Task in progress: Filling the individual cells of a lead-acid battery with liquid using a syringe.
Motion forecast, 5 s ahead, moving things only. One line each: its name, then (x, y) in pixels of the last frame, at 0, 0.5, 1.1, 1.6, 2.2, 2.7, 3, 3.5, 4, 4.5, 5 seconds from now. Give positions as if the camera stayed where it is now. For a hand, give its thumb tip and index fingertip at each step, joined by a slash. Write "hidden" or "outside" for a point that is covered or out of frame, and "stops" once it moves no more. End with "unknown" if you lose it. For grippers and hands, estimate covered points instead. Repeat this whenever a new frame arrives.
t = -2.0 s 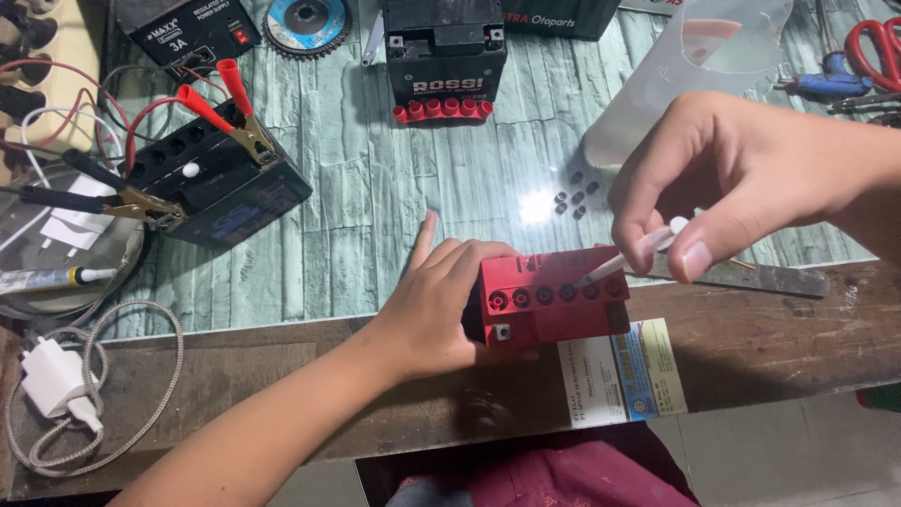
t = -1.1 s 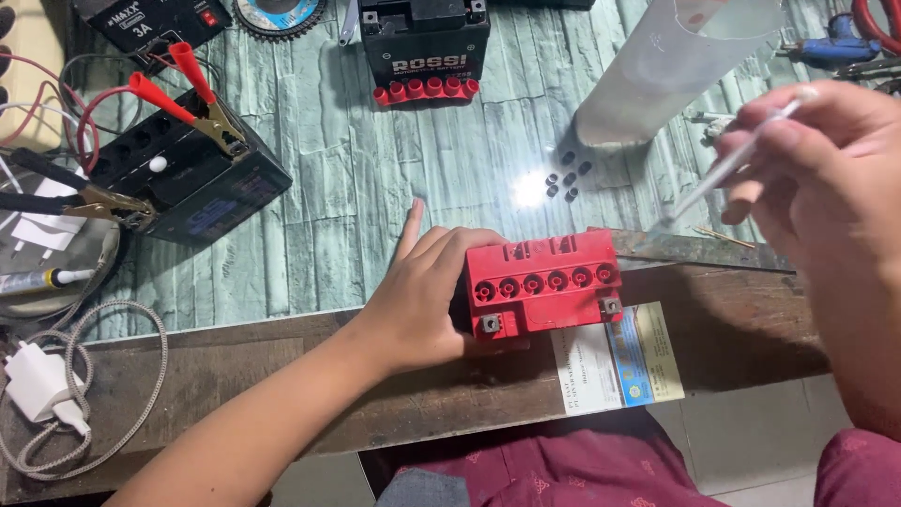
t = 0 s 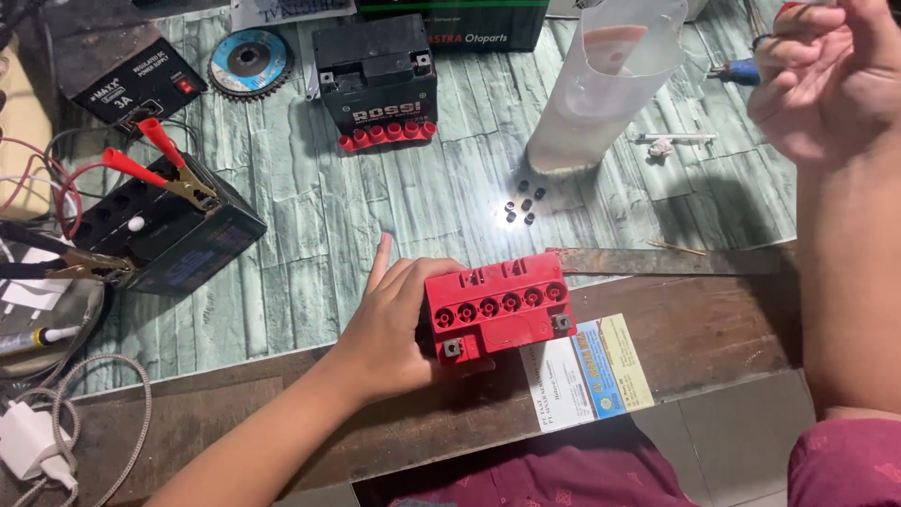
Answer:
thin white plastic syringe: (808, 6) (781, 16) (715, 51) (700, 55) (712, 47) (702, 49) (704, 49) (702, 44) (648, 40) (636, 33) (642, 31)
left hand: (486, 361)/(460, 270) (483, 356)/(459, 269) (484, 358)/(459, 268) (483, 356)/(459, 269) (479, 355)/(459, 270) (482, 357)/(459, 269) (481, 356)/(457, 270) (486, 381)/(459, 270) (494, 213)/(488, 179) (646, 29)/(644, 0) (653, 26)/outside
right hand: outside/(838, 16) (847, 17)/(815, 28) (826, 31)/(784, 39) (797, 41)/(755, 52) (814, 36)/(766, 42) (804, 34)/(753, 42) (833, 21)/(756, 38) (769, 20)/(750, 30) (665, 1)/outside (653, 10)/outside (665, 2)/outside

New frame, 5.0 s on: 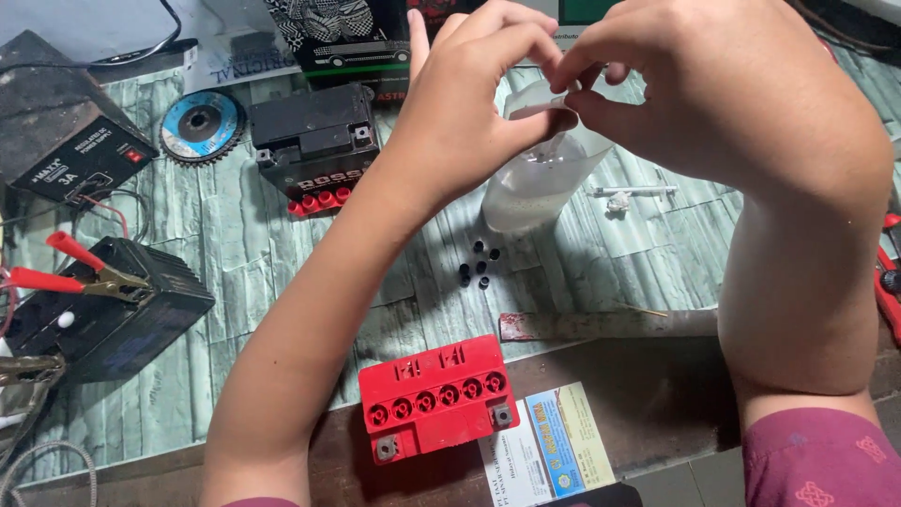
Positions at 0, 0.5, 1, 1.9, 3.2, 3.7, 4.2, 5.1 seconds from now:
thin white plastic syringe: (562, 118) (562, 128) (556, 127) (553, 128) (567, 119) (568, 115) (628, 48) (650, 76)
left hand: (572, 114)/(558, 86) (569, 134)/(559, 135) (569, 124)/(561, 138) (563, 123)/(548, 135) (575, 139)/(550, 142) (576, 136)/(550, 133) (602, 104)/(588, 97) (574, 134)/(557, 98)
right hand: (583, 90)/(575, 85) (576, 111)/(570, 117) (566, 100)/(568, 110) (584, 67)/(565, 71) (598, 20)/(601, 42) (612, 4)/(601, 10) outside outside/(654, 83)

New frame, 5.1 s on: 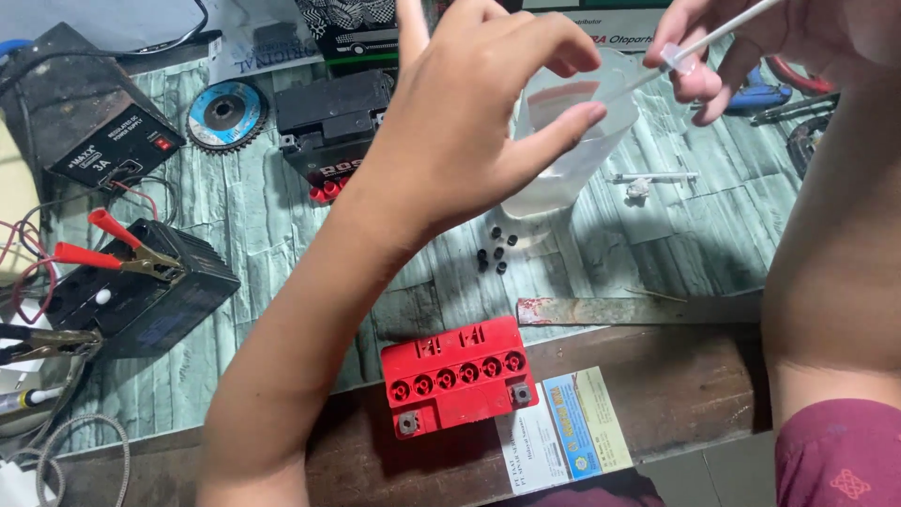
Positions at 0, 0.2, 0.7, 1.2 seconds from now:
thin white plastic syringe: (673, 61) (684, 63) (691, 105) (700, 97)
left hand: (600, 113)/(584, 77) (514, 179)/(504, 155) outside/(418, 326) (443, 449)/(424, 342)
right hand: outside/(676, 69) outside/(681, 60) (891, 33)/(683, 101) (890, 64)/(704, 87)

